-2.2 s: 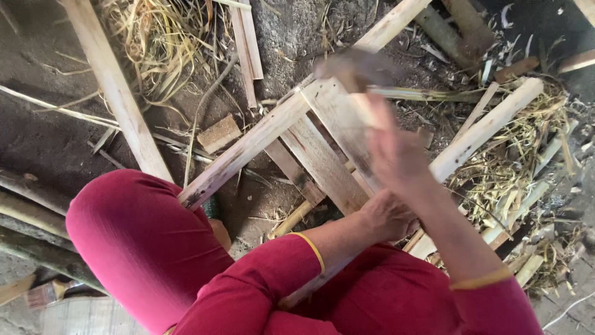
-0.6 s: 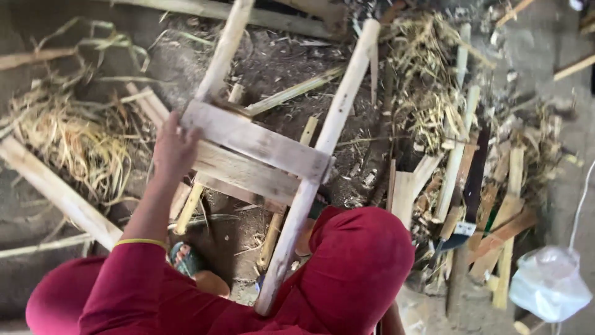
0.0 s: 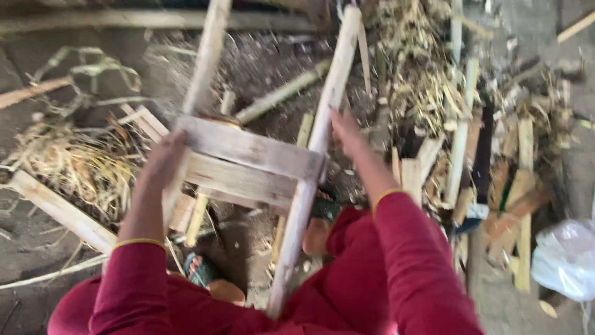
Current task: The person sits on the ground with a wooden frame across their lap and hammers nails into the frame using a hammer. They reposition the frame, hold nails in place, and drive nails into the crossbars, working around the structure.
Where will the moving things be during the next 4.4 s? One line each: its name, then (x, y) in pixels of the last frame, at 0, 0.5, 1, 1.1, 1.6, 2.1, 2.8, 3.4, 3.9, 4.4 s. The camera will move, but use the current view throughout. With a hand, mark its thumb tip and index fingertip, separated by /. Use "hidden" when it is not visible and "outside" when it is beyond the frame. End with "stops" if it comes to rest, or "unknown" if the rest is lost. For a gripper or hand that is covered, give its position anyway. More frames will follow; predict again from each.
wooden chair frame: (249, 166) (242, 152) (206, 110) (210, 124) (204, 147) (190, 145) (211, 137) (208, 138) (203, 131) (206, 127)
left hand: (186, 132)/(187, 139) (149, 117)/(173, 133) (109, 148)/(142, 134) (125, 164)/(148, 146) (144, 203)/(152, 190) (52, 215)/(51, 191) (166, 212)/(140, 196) (169, 209)/(138, 200) (166, 202)/(151, 194) (175, 203)/(149, 199)
right hand: (323, 109)/(336, 108) (338, 75)/(335, 83) (344, 73)/(321, 62) (354, 108)/(328, 86) (296, 169)/(304, 164) (265, 259)/(263, 260) (243, 174)/(248, 158) (236, 187)/(236, 178) (160, 169)/(142, 161) (168, 175)/(151, 159)

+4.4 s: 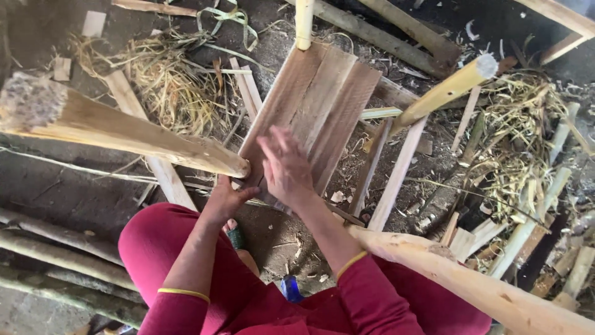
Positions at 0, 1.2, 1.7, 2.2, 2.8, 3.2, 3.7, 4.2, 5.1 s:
wooden chair frame: (321, 130) (315, 151) (320, 136) (317, 138) (321, 133) (318, 136) (313, 145) (325, 144) (312, 173)
left hand: (261, 192)/(234, 171) (260, 201)/(225, 162) (262, 188)/(226, 157) (281, 202)/(226, 160) (269, 201)/(226, 177) (287, 211)/(290, 209) (289, 220)/(292, 221) (279, 228)/(292, 230) (276, 240)/(288, 236)
right hand: (265, 160)/(258, 139) (327, 303)/(321, 307) (311, 214)/(316, 202) (306, 216)/(313, 201) (312, 211)/(314, 204) (312, 212)/(310, 213) (309, 219)/(312, 217) outside outside

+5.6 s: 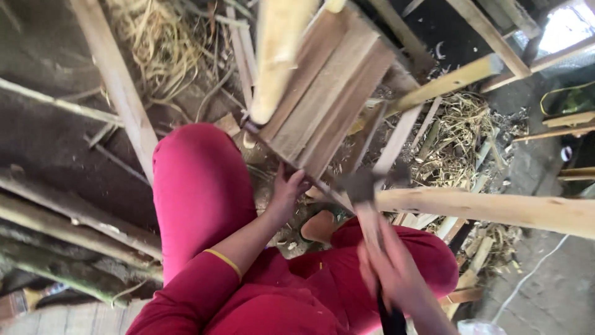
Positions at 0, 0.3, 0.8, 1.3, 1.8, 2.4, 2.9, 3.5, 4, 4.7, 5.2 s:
wooden chair frame: (339, 112) (340, 100) (341, 104) (342, 100) (340, 102) (337, 100) (335, 93) (338, 93) stops
claw hammer with black grip: (374, 237) (353, 212) (353, 201) (354, 201) (352, 193) (366, 196) (354, 181) (365, 179) (362, 178) (303, 182) (308, 175)
right hand: (372, 245)/(369, 203) (338, 187)/(339, 152) (337, 185)/(334, 149) (341, 187)/(325, 155) (338, 177)/(324, 149) (357, 175)/(339, 187) (335, 158)/(327, 168) (335, 173)/(337, 150) (312, 160)/(327, 164) (276, 159)/(290, 169) (278, 160)/(295, 166)

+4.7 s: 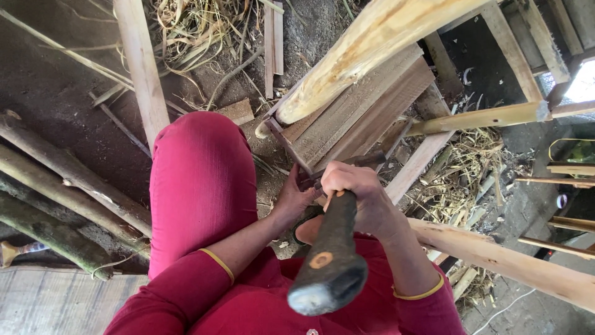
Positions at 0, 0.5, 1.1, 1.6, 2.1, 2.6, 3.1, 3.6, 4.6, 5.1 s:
wooden chair frame: (372, 112) (371, 112) (374, 110) (363, 108) (360, 108) (370, 108) stops
claw hammer with black grip: (339, 219) (346, 212) (322, 217) (366, 203) (373, 197) (372, 198) (489, 206) (508, 198) (360, 240) (310, 222)
left hand: (325, 189)/(297, 162) (326, 190)/(301, 161) (325, 190)/(300, 158) (326, 187)/(296, 157) (323, 186)/(303, 160) (320, 209)/(294, 175) (484, 226)/(510, 216) (501, 197)/(525, 193) (333, 264)/(346, 262) (336, 229)/(334, 226)
right hand: (314, 190)/(326, 201) (316, 191)/(332, 199) (312, 201)/(325, 200) (322, 179)/(348, 195) (329, 177)/(349, 193) (333, 187)/(352, 194) (361, 185)/(385, 149) (327, 184)/(363, 159) (315, 226)/(301, 217) (299, 186)/(294, 186)

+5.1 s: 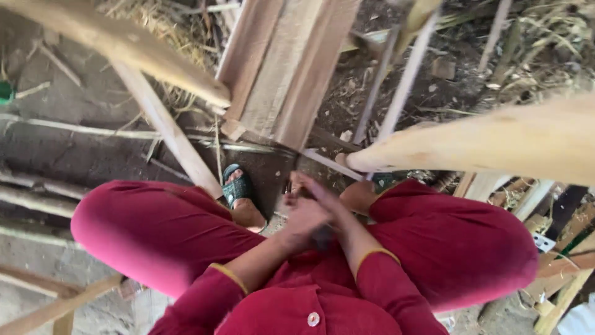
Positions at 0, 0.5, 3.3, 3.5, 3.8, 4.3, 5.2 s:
claw hammer with black grip: (311, 219) (318, 217) hidden hidden (416, 266) (386, 282) (258, 201)
left hand: (329, 222)/(328, 219) (282, 145)/(280, 156) (322, 188)/(323, 190) (323, 189)/(321, 193) (323, 184)/(323, 178) (289, 206)/(296, 207) (208, 138)/(207, 135)
right hand: (299, 184)/(298, 184) (298, 198)/(301, 185) unknown

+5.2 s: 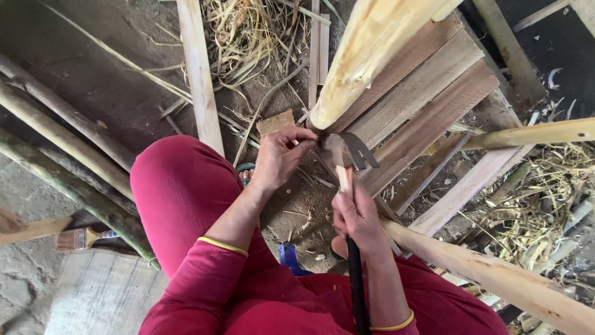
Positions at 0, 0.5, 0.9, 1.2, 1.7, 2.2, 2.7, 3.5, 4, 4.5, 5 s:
claw hammer with black grip: (351, 223) (378, 229) (378, 227) (375, 223) (385, 215) (365, 240) (373, 232) (361, 225) (359, 224) (366, 229) (373, 223)
small metal nail: hidden hidden hidden hidden hidden hidden (323, 141) (325, 139) (324, 146) (324, 148) (305, 117)
left hand: (312, 142)/(314, 138) (316, 181)/(329, 155) (355, 214)/(359, 197) (355, 212)/(357, 204) (169, 133)/(151, 123) (335, 208)/(336, 206) (330, 145)/(332, 139) (322, 140)/(323, 139) (322, 147)/(324, 146) (322, 151)/(324, 150) (304, 122)/(305, 121)
right hand: (340, 192)/(338, 167) (366, 205)/(362, 208) (360, 205)/(364, 180) (357, 209)/(369, 178) (369, 198)/(372, 184) (346, 217)/(347, 193) (364, 211)/(364, 189) (354, 201)/(360, 170) (352, 198)/(358, 170) (358, 213)/(364, 181) (363, 207)/(371, 176)

